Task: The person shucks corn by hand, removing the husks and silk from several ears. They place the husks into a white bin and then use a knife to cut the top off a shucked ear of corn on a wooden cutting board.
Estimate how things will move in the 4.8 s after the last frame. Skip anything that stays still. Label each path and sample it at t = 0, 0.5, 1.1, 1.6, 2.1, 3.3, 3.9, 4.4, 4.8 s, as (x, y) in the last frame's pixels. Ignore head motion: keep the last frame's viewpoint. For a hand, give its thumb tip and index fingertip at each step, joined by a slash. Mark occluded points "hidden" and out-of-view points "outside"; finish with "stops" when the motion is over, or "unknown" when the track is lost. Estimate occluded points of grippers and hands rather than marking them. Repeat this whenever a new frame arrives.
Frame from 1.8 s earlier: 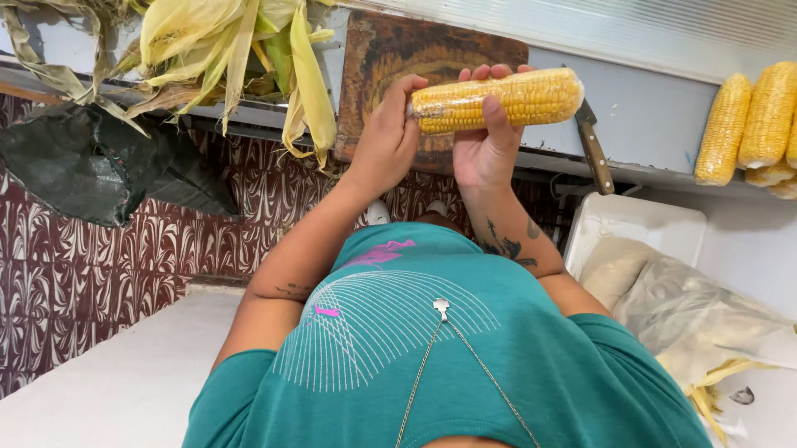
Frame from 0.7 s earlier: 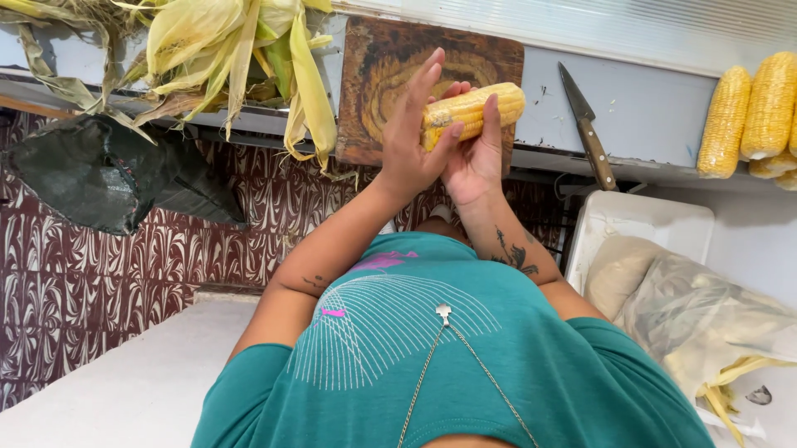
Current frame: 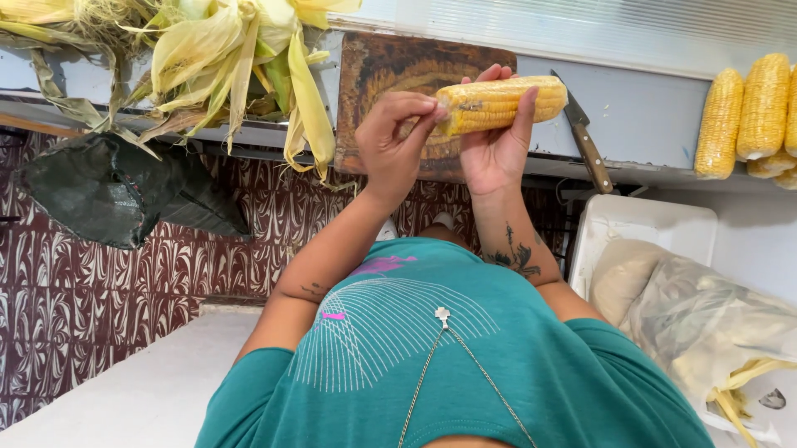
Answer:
plastic-wrapped corn cob: (501, 103) (492, 142) (430, 165) (450, 165) (512, 212) outside hidden hidden hidden
left hand: (442, 112)/(431, 110) (410, 77)/(449, 102) (364, 93)/(415, 94) (445, 131)/(452, 144) (550, 188)/(567, 187) (742, 146)/(713, 105) (746, 95)/(700, 73) (579, 98)/(565, 112) (418, 123)/(422, 155)
right hand: (535, 93)/(512, 74) (456, 152)/(518, 112) (429, 198)/(450, 164) (433, 196)/(447, 153) (478, 239)/(481, 220) outside outside (796, 388)/(774, 391) (623, 224)/(617, 236)

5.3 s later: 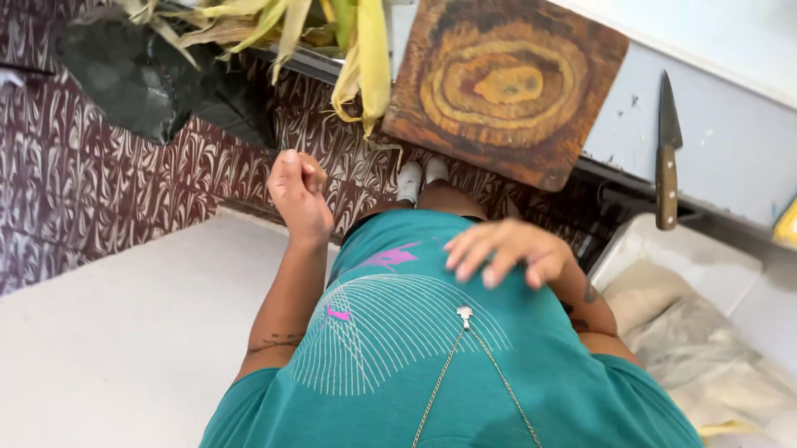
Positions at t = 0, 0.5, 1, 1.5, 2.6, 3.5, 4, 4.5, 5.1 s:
bunch of loose corn husks: (311, 31) (311, 31) (311, 31) outside outside outside hidden hidden outside
white plastic bag: (710, 392) (710, 392) (710, 392) (710, 392) (710, 392) (710, 392) (710, 392) (710, 392) (741, 404)
left hand: (289, 152)/(308, 178) (266, 182)/(289, 199) (321, 104)/(249, 49) outside outside outside (579, 199)/(573, 193) (742, 403)/(701, 368) outside/(766, 430)
right hand: (535, 283)/(481, 290) (420, 170)/(402, 144) outside outside outside outside unknown

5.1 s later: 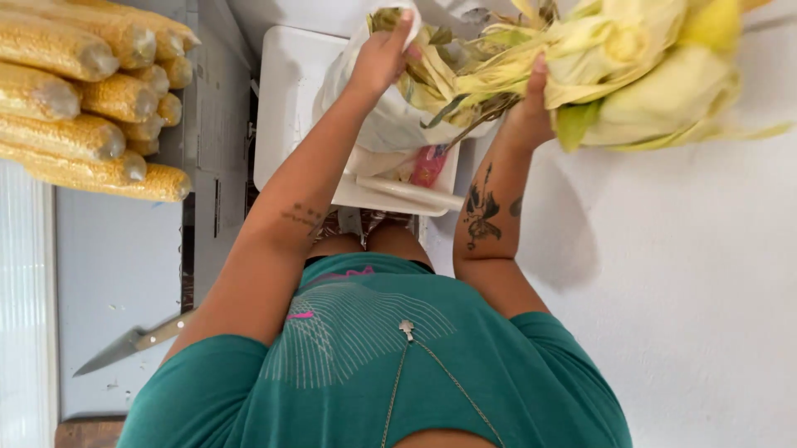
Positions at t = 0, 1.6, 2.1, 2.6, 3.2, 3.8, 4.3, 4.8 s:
bunch of loose corn husks: (604, 68) (417, 78) (423, 86) (396, 85) (420, 89) (377, 77) (398, 77) (415, 75)
white plastic bag: (398, 87) (411, 81) (399, 89) (390, 104) (406, 103) (385, 76) (406, 76) (398, 82)
left hand: (405, 12)/(417, 62) outside/(356, 27) (373, 32)/(392, 58) unknown
right hand: (545, 56)/(613, 55) (386, 123)/(374, 90) (420, 123)/(406, 117) (432, 121)/(438, 77) (495, 74)/(496, 92) (480, 75)/(455, 86) (502, 74)/(485, 78) (499, 92)/(526, 88)

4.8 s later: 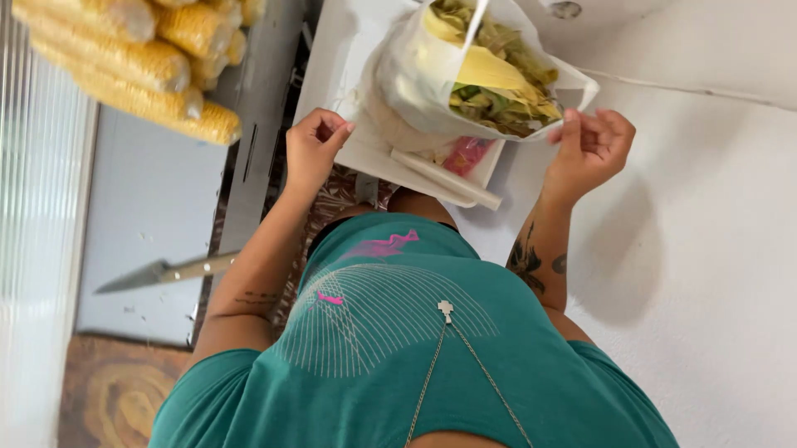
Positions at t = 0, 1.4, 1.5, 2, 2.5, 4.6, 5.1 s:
white plastic bag: (471, 75) (365, 248) (365, 248) (365, 248) (365, 248) hidden hidden
left hand: (352, 127)/(345, 129) outside outside outside outside outside outside
right hand: (573, 112)/(602, 115) outside outside outside outside outside unknown

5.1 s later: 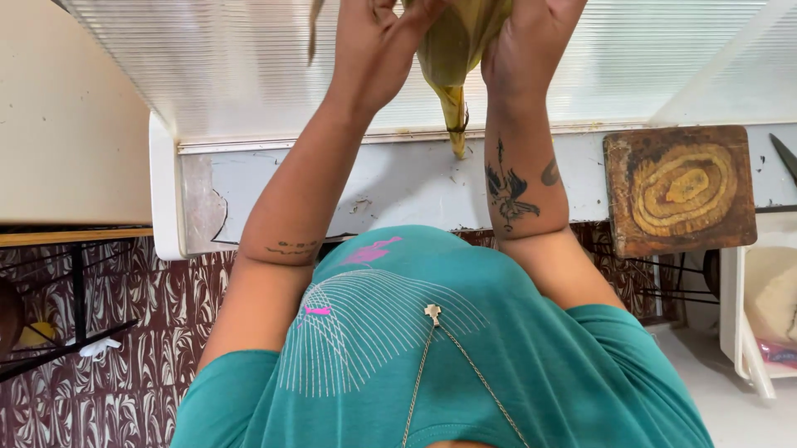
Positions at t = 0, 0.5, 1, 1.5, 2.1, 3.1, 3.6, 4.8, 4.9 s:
ear of corn with husk and stalk: (461, 31) (434, 45) (416, 55) (494, 62) (492, 44) (517, 90) (437, 89) (409, 53) (405, 51)

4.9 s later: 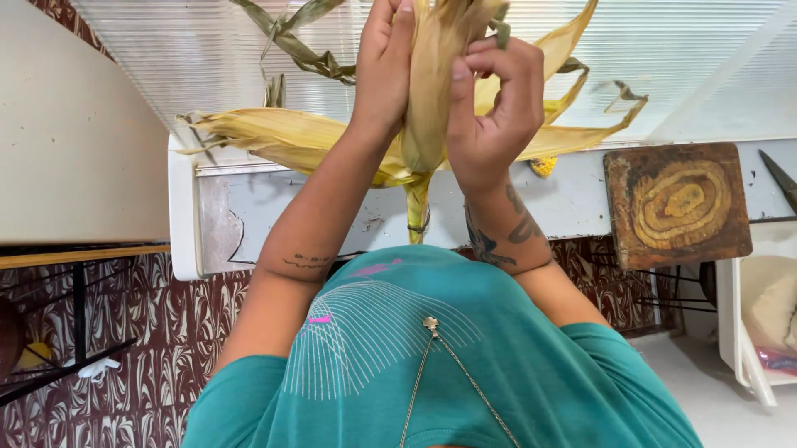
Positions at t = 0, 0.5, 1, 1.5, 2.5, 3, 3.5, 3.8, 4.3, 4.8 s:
ear of corn with husk and stalk: (433, 81) (428, 73) (410, 68) (415, 70) (362, 99) (409, 79) (443, 82) (443, 84) (420, 79) (416, 83)
left hand: (408, 1)/(423, 17) outside/(411, 22) (383, 30)/(390, 18) (397, 4)/(384, 18) (333, 44)/(318, 88) (338, 32)/(358, 53) (352, 24)/(378, 49) (361, 25)/(384, 45) (441, 40)/outside (382, 3)/outside
right hand: (463, 58)/(467, 58) (459, 133)/(456, 129) (422, 224)/(420, 220) (565, 98)/(571, 93) (466, 135)/(473, 145) (577, 133)/(614, 91) (488, 76)/(496, 92) (476, 107)/(492, 92) (404, 128)/(428, 81) (394, 142)/(434, 86)

